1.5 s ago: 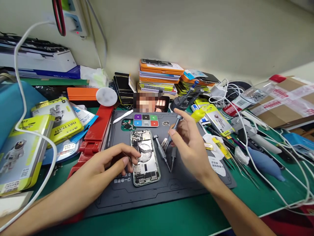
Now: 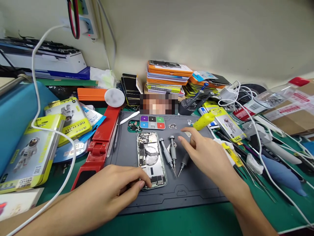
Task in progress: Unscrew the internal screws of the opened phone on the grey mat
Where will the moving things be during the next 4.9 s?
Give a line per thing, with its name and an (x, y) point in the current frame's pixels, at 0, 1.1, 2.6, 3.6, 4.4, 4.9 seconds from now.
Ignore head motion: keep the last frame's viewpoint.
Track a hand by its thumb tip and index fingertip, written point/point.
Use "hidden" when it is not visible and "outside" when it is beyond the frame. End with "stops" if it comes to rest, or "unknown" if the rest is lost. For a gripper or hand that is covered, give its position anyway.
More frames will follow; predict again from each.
dark grey precision screwdriver: (185, 161) (187, 145) (167, 184) (187, 166) (165, 182) (171, 178)
left hand: (144, 182)/(152, 188) (136, 150)/(138, 168) (144, 166)/(139, 184) (153, 172)/(151, 178) (153, 157)/(132, 180) (153, 159)/(133, 180)
right hand: (181, 137)/(182, 133) (189, 143)/(186, 128) (161, 179)/(151, 169) (176, 173)/(195, 154) (164, 186)/(161, 175) (170, 185)/(171, 167)

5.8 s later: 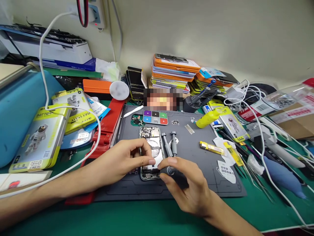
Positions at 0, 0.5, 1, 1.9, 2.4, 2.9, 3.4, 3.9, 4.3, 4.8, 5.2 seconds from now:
dark grey precision screwdriver: (169, 171) (185, 165) (181, 163) (176, 161) (178, 162) (174, 165) (189, 156) (182, 156) (182, 154) (180, 151) (180, 150)
left hand: (156, 160)/(149, 163) (155, 166)/(153, 172) (156, 154)/(146, 170) (153, 191)/(148, 189) (152, 193)/(152, 188) (159, 189)/(150, 189) (156, 162)/(153, 167) (157, 165)/(157, 169) (157, 166)/(158, 169) (157, 164)/(160, 168) (157, 162)/(161, 168)
right hand: (166, 176)/(168, 162) (174, 170)/(200, 155) (175, 168)/(183, 152) (177, 167)/(181, 146) (180, 162)/(178, 146) (171, 167)/(168, 151) (183, 160)/(201, 142) (177, 160)/(192, 143) (179, 157)/(191, 141) (180, 150)/(187, 134) (181, 149)/(188, 133)

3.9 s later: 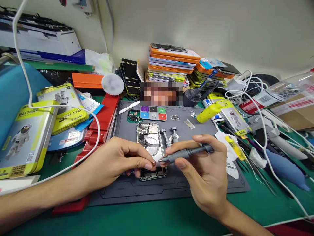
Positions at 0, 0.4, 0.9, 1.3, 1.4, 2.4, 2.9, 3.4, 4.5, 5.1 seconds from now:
dark grey precision screwdriver: (184, 154) (184, 152) (182, 148) (182, 147) (182, 147) (179, 147) (180, 156) (166, 164) (160, 168) (154, 170)
left hand: (156, 164)/(156, 168) (156, 165)/(158, 168) (156, 163)/(160, 167) (156, 161)/(161, 167) (156, 161)/(160, 165) (155, 163)/(160, 166) (149, 134)/(148, 150) (148, 139)/(135, 163) (142, 130)/(134, 158) (152, 144)/(144, 153)
right hand: (178, 158)/(196, 139) (181, 155)/(194, 137) (182, 147)/(189, 129) (182, 146)/(189, 128) (182, 145)/(190, 127) (181, 144)/(188, 129) (171, 159)/(190, 137) (159, 171)/(168, 151) (173, 169)/(158, 156) (161, 175)/(148, 169)

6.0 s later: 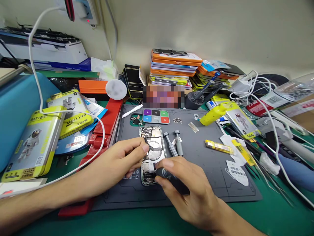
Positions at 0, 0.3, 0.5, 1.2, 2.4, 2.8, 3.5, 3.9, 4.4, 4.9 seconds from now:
dark grey precision screwdriver: (167, 174) (195, 159) (194, 151) (188, 155) (186, 151) (183, 150) stops
left hand: (152, 148)/(136, 165) (158, 152)/(148, 163) (162, 172)/(157, 179) (160, 163)/(158, 169) (158, 162)/(163, 168) (158, 165)/(162, 168) (158, 166)/(162, 171) (160, 166)/(164, 169) (159, 167)/(163, 172) (159, 166)/(163, 173)
right hand: (164, 175)/(159, 165) (186, 165)/(214, 144) (193, 155)/(216, 125) (189, 159)/(204, 132) (188, 153)/(199, 128) (186, 150)/(195, 128) (184, 150)/(191, 128) (184, 149)/(189, 127) stops

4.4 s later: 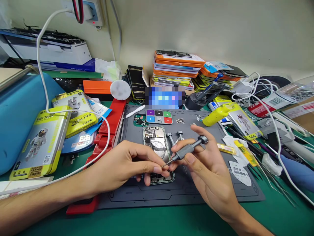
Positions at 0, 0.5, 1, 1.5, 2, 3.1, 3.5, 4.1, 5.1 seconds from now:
dark grey precision screwdriver: (186, 151) (186, 150) (186, 150) (194, 151) (184, 177) (176, 180) (174, 179) (172, 178) (168, 174)
left hand: (165, 167)/(169, 172) (164, 166)/(169, 172) (165, 168)/(171, 170) (159, 144)/(158, 157) (160, 149)/(158, 162) (163, 151)/(159, 167) (149, 131)/(153, 143) (150, 131)/(154, 143) (145, 126)/(153, 143)
right hand: (188, 149)/(193, 127) (188, 150)/(192, 128) (190, 149)/(192, 127) (197, 145)/(210, 126) (176, 178)/(185, 164) (194, 185)/(175, 176) (193, 183)/(171, 168) (178, 179)/(170, 169) (168, 180)/(158, 165)

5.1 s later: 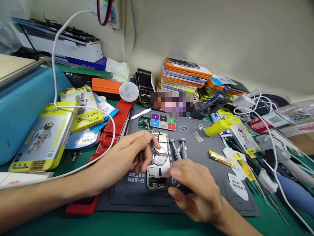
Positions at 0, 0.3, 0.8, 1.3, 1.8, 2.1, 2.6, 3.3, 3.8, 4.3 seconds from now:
dark grey precision screwdriver: (174, 182) (169, 181) (170, 183) (175, 183) (174, 181) (174, 183) (174, 182) (179, 181) (177, 181) (198, 154)
left hand: (152, 131)/(158, 148) (144, 124)/(148, 141) (147, 127)/(149, 146) (143, 125)/(146, 143) (151, 147)/(146, 159) (149, 154)/(142, 163) (146, 158)/(142, 164) (147, 152)/(143, 160) (150, 155)/(150, 154) (149, 156)/(149, 157)
right hand: (173, 187)/(165, 172) (175, 192)/(162, 178) (173, 188)/(165, 178) (177, 194)/(167, 172) (175, 188)/(166, 173) (176, 187)/(166, 172) (178, 187)/(168, 174) (178, 185)/(171, 167) (176, 184)/(168, 170) (199, 155)/(208, 133)

